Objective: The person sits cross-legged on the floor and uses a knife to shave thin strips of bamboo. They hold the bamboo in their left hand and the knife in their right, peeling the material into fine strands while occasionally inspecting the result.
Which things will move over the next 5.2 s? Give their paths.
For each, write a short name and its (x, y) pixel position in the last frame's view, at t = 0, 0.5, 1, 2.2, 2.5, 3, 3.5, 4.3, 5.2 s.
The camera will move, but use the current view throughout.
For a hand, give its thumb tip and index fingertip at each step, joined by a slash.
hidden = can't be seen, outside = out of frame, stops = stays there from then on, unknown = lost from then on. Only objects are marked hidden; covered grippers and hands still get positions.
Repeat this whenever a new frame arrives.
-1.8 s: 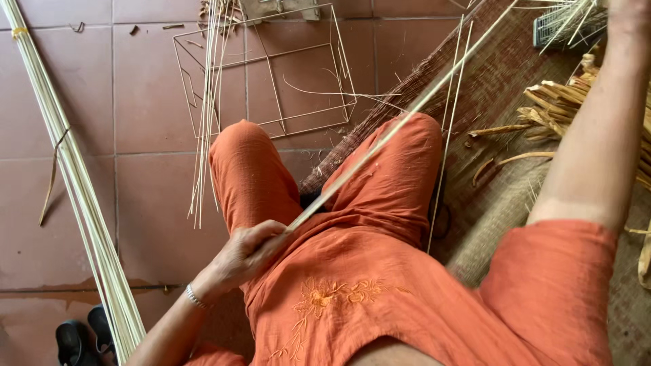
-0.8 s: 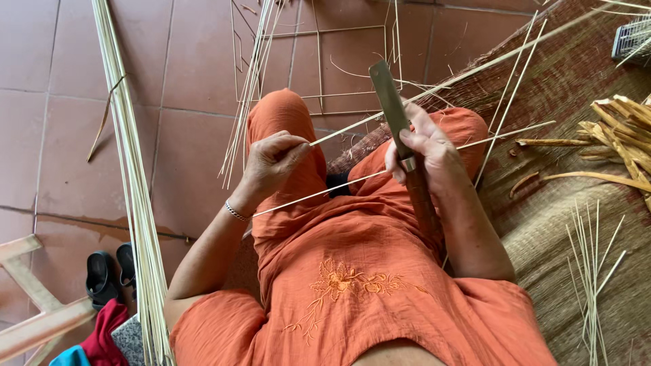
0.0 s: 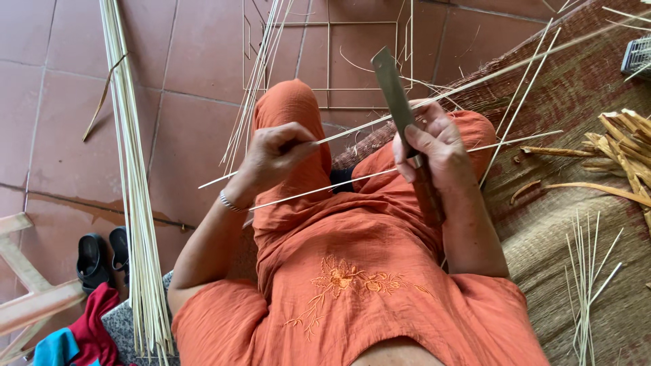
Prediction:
knife with wooden handle: (409, 140) (435, 122) (405, 132) (386, 141) (412, 131) (462, 108) (410, 139) (419, 140) (492, 111)
long bamboo strip: (417, 104) (379, 113) (339, 125) (337, 132) (330, 133) (300, 140) (297, 132) (282, 148) (261, 144)
left hand: (316, 148)/(314, 146) (267, 151)/(267, 148) (338, 129)/(336, 125) (340, 134)/(340, 129) (330, 137)/(329, 134) (304, 140)/(305, 136) (300, 131)/(301, 126) (311, 134)/(309, 130) (290, 133)/(290, 131)
right hand: (405, 128)/(401, 120) (436, 104)/(432, 98) (405, 117)/(403, 113) (390, 129)/(388, 122) (414, 117)/(414, 112) (478, 85)/(472, 84) (414, 122)/(406, 94) (420, 120)/(412, 100) (525, 98)/(497, 68)

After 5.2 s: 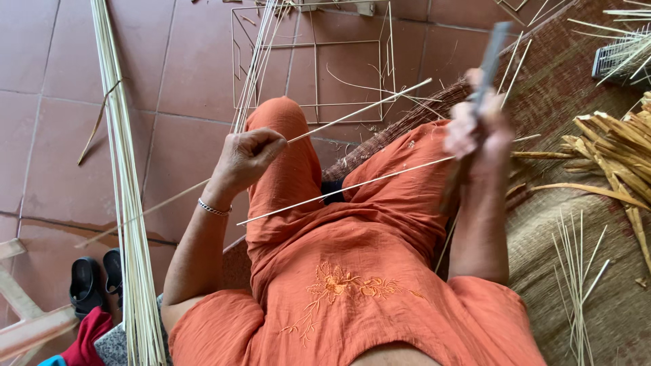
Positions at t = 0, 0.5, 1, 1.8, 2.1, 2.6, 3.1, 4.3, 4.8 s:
knife with wooden handle: (474, 117) (427, 144) (406, 165) (399, 172) (498, 132) (424, 145) (420, 136) (402, 153) (413, 161)
long bamboo strip: (254, 156) (257, 132) (256, 141) (262, 135) (308, 119) (70, 94) (166, 117) (262, 119) (271, 126)
left hand: (282, 144)/(282, 142) (284, 125)/(284, 121) (367, 134)/(362, 130) (367, 134)/(361, 126) (284, 121)/(283, 123) (66, 97)/(67, 89) (97, 125)/(107, 121) (274, 113)/(279, 108) (373, 132)/(369, 123)
right hand: (503, 104)/(476, 77) (440, 137)/(429, 95) (421, 151)/(384, 116) (422, 156)/(388, 129) (529, 119)/(500, 86) (436, 130)/(412, 98) (441, 121)/(405, 90) (426, 138)/(392, 142) (435, 152)/(395, 124)

